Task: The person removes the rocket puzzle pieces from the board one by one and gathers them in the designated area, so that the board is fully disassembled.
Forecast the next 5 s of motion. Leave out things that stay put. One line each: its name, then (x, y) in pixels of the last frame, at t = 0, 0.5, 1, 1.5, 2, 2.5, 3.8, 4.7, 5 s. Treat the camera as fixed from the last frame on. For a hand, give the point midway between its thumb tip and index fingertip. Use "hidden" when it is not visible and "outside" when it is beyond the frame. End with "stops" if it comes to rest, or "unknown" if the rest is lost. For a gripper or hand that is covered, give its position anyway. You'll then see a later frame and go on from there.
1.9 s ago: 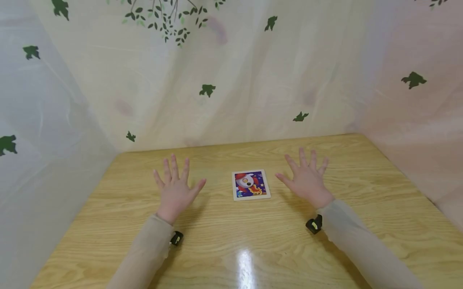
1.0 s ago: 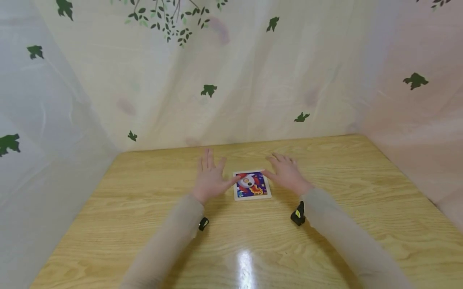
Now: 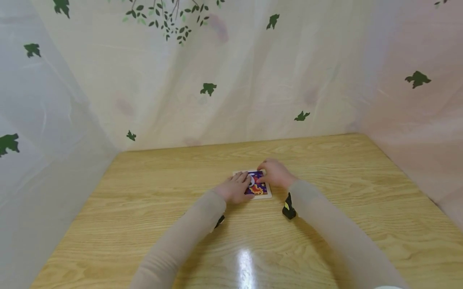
purple corner puzzle piece: (259, 173) (259, 174) (259, 174) (259, 173) (258, 173) (259, 172) (266, 169) (292, 163) (298, 165)
right hand: (258, 176) (257, 177) (258, 177) (257, 175) (257, 176) (258, 173) (265, 171) (290, 163) (297, 165)

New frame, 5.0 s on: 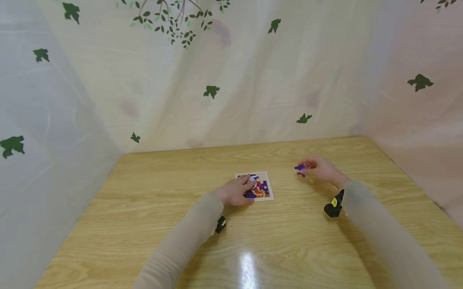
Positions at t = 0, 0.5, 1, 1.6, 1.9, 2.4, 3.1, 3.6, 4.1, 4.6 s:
purple corner puzzle piece: (300, 168) (307, 171) stops
right hand: (299, 168) (306, 171) (311, 173) (312, 174) (311, 174) (311, 175) (311, 172) (306, 173) (291, 172) (272, 172)

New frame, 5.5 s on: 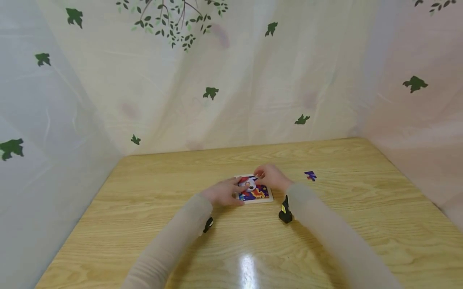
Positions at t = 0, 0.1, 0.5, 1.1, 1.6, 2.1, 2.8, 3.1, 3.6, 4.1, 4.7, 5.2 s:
white, red and purple puzzle piece: (251, 180) (251, 180) (252, 178) (251, 177) (251, 176) (250, 177) (255, 168) (262, 168) (274, 169) (291, 169) (299, 173) (299, 175)
right hand: (254, 179) (254, 179) (254, 178) (253, 177) (252, 177) (253, 175) (258, 165) (265, 164) (278, 165) (294, 165) (302, 170) (302, 172)

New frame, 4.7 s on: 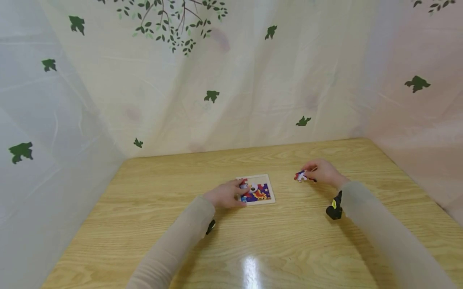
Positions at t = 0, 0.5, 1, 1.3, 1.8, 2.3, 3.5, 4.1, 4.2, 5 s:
right hand: (304, 173) (304, 175) (304, 177) (304, 176) (303, 175) (295, 176) (253, 177) (247, 180) stops

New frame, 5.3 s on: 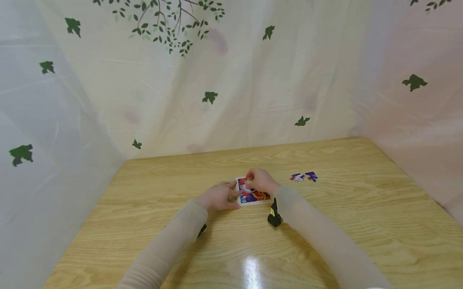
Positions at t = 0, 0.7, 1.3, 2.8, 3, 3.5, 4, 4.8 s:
red corner puzzle piece: (242, 182) (243, 182) (243, 182) (248, 180) (251, 180) (263, 176) (277, 175) (284, 179)
right hand: (246, 182) (243, 182) (243, 182) (248, 176) (252, 175) (264, 174) (276, 172) (284, 176)

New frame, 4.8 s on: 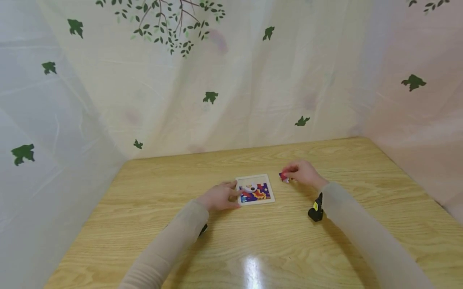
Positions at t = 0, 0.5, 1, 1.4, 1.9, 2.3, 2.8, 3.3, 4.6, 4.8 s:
right hand: (284, 174) (285, 175) (284, 176) (284, 176) (286, 175) (283, 174) (278, 175) (274, 176) (259, 188) (259, 188)

